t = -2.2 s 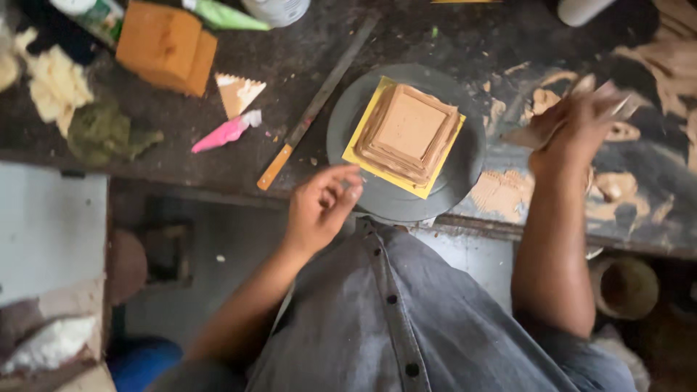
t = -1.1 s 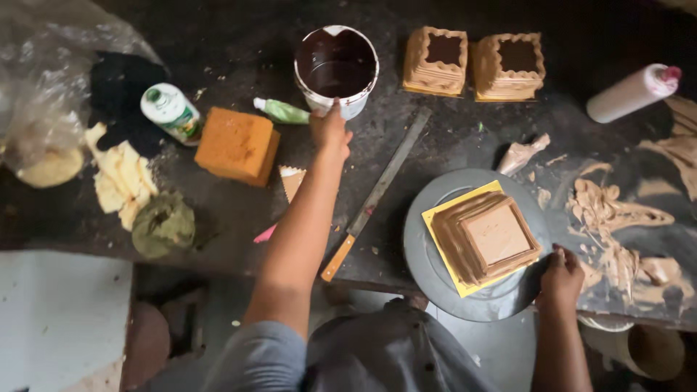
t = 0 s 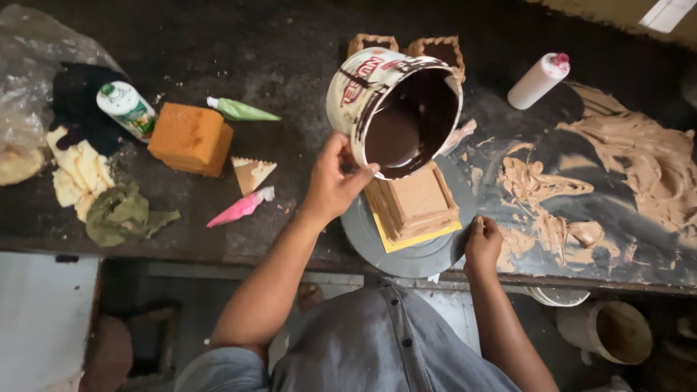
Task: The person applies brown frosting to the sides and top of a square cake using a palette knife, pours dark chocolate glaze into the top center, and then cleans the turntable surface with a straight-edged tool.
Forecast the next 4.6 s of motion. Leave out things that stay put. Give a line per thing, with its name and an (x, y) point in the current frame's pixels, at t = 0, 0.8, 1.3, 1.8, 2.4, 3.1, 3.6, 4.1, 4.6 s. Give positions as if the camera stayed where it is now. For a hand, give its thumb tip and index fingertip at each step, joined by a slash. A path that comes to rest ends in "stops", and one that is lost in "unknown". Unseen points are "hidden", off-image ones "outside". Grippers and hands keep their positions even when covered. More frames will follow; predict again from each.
square frosted cake on yellow board: (414, 205) (414, 205) (414, 205) (414, 205) (414, 205) (414, 205) (409, 208) (406, 232) (397, 238)
white tub of chocolate glaze: (394, 112) (420, 141) (426, 142) (436, 142) (391, 134) (287, 141) (292, 147) stops
left hand: (376, 165)/(359, 152) (393, 186)/(374, 176) (397, 190)/(379, 182) (404, 190)/(385, 180) (369, 167)/(351, 162) (277, 162)/(269, 164) (381, 255)/(382, 269) (358, 273)/(360, 271) (364, 284)/(369, 270)
right hand: (477, 218)/(472, 219) (485, 215)/(487, 209) (456, 209)/(456, 173) (452, 221)/(450, 178) (443, 221)/(423, 182) (488, 222)/(509, 190) (498, 210)/(470, 210) (494, 223)/(450, 240) (480, 231)/(444, 241)

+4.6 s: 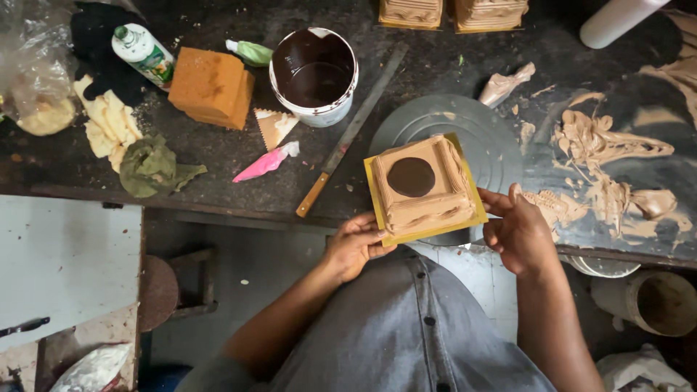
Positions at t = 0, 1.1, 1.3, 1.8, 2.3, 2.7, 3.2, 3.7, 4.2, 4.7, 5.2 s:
square frosted cake on yellow board: (423, 187) (425, 184) (426, 183) (431, 184) (437, 180) (446, 180) (452, 176) (456, 175) (455, 170) (450, 159) (468, 161)
left hand: (381, 231)/(389, 218) (384, 219)/(390, 202) (386, 218)/(393, 204) (388, 218)/(395, 202) (390, 225)/(395, 202) (390, 234)/(398, 214) (387, 235)/(393, 208) (384, 233)/(392, 209) (383, 227)/(390, 203) (394, 220)/(401, 191) (404, 213)/(417, 186)
right hand: (519, 186)/(475, 195) (511, 191)/(486, 213) (506, 194)/(483, 217) (509, 197)/(482, 219) (515, 195)/(485, 216) (527, 200)/(483, 200) (541, 200)/(485, 200) (551, 203)/(494, 191) (568, 209)/(503, 187) (573, 212)/(529, 184) (584, 221)/(551, 192)

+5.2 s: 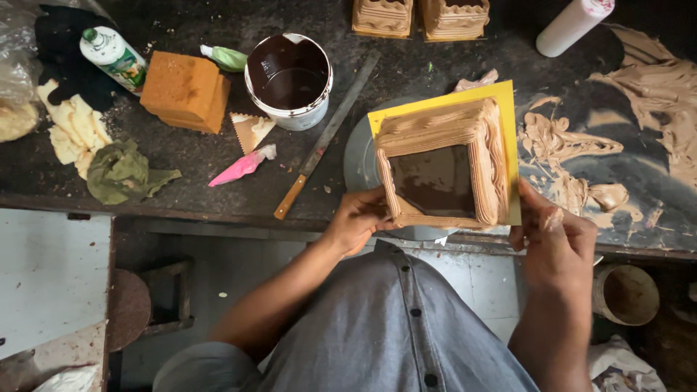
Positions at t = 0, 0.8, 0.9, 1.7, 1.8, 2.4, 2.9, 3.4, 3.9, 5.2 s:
square frosted cake on yellow board: (444, 161) (448, 168) (449, 167) (452, 173) (451, 176) (443, 170) (324, 1) outside outside hidden
round grey turntable: (416, 166) (416, 166) (416, 166) (416, 166) (416, 166) (416, 166) (416, 166) (416, 166) (416, 166) (414, 150)
left hand: (386, 215)/(398, 188) (390, 219)/(401, 201) (390, 220)/(402, 202) (393, 223)/(407, 212) (393, 225)/(405, 213) (385, 213)/(398, 202) (283, 45)/(294, 36) outside outside (355, 141)/(339, 134)
right hand: (552, 213)/(522, 189) (553, 217)/(520, 197) (551, 215)/(520, 191) (544, 205)/(519, 185) (539, 205)/(516, 185) (535, 198)/(507, 184) (503, 143)/(486, 132) (538, 139)/(565, 126) (524, 143)/(545, 132) (491, 249)/(490, 228)

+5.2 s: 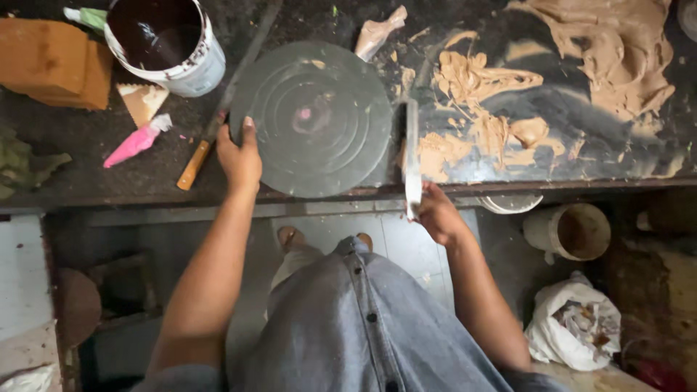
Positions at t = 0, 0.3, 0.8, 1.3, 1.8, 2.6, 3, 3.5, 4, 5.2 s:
steel palette knife: (413, 159) (421, 195) (515, 171) (435, 179) (447, 167) (498, 165) (409, 152) (462, 165) (471, 159) (452, 151)
round grey turntable: (310, 120) (308, 125) (308, 126) (308, 125) (305, 129) (308, 123) (309, 123) (309, 124) (309, 124) (284, 139)
left hand: (246, 120)/(233, 115) (244, 120)/(235, 113) (246, 123)/(233, 113) (246, 122)/(237, 116) (245, 121)/(233, 116) (249, 121)/(240, 119) (249, 121)/(238, 117) (247, 121)/(240, 118) (248, 123)/(239, 117) (220, 148)/(216, 144)
right hand: (419, 210)/(416, 188) (426, 203)/(426, 179) (505, 204)/(519, 182) (461, 208)/(454, 192) (461, 196)/(457, 204) (490, 207)/(507, 177) (423, 196)/(430, 165) (475, 200)/(475, 185) (484, 199)/(487, 176) (472, 198)/(466, 177)

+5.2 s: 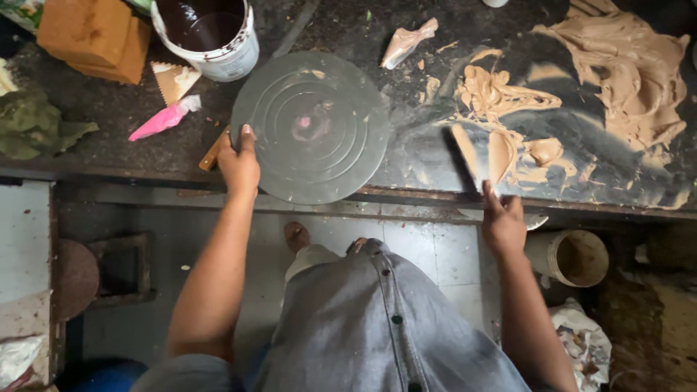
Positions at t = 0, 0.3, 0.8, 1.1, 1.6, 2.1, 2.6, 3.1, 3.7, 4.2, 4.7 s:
steel palette knife: (470, 159) (448, 158) (440, 173) (431, 118) (464, 129) (527, 183) (416, 143) (493, 146) (428, 133) (467, 144) (482, 151)
left hand: (245, 128)/(241, 124) (246, 128)/(242, 124) (237, 125)/(215, 124) (406, 203)/(392, 172) (413, 193)/(413, 187) (410, 215)/(425, 197) (365, 196)/(368, 199) (418, 189)/(416, 190) (370, 187)/(363, 199) (412, 185)/(407, 185) (413, 196)/(411, 189)
right hand: (485, 207)/(482, 186) (464, 202)/(465, 185) (458, 203)/(446, 210) (448, 181)/(436, 170) (427, 184)/(423, 189) (571, 180)/(570, 195) (485, 177)/(479, 168) (441, 177)/(438, 172) (537, 134)/(548, 131) (469, 189)/(475, 151) (501, 189)/(463, 162)

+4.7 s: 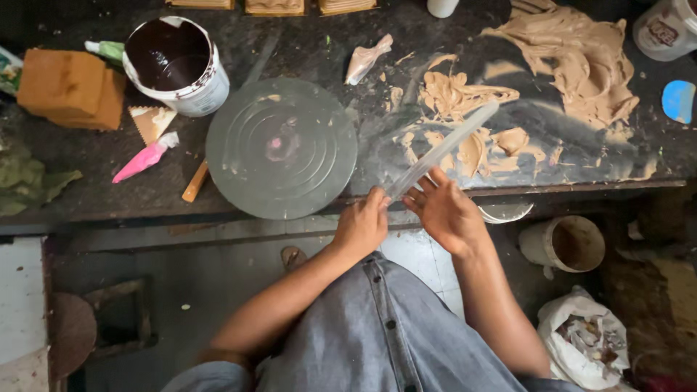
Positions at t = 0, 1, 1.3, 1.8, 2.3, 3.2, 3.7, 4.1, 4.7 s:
steel palette knife: (441, 152) (413, 151) (415, 143) (404, 145) (475, 150) (318, 102) (277, 46) (317, 52) (361, 128)
round grey turntable: (281, 149) (281, 149) (281, 149) (281, 149) (281, 149) (281, 149) (281, 149) (281, 149) (326, 140)
left hand: (385, 203)/(382, 197) (369, 202)/(365, 202) (367, 203)/(363, 199) (368, 198)/(366, 204) (377, 221)/(374, 209) (318, 256)/(293, 214) (157, 287)/(193, 223) (120, 231)/(174, 179) (261, 107)/(263, 124)
right hand: (457, 184)/(423, 164) (408, 188)/(414, 164) (397, 190)/(404, 169) (403, 169)/(403, 157) (486, 151)/(493, 146) (336, 153)/(332, 115) (277, 109)/(271, 64) (316, 113)/(316, 86) (371, 165)/(377, 136)

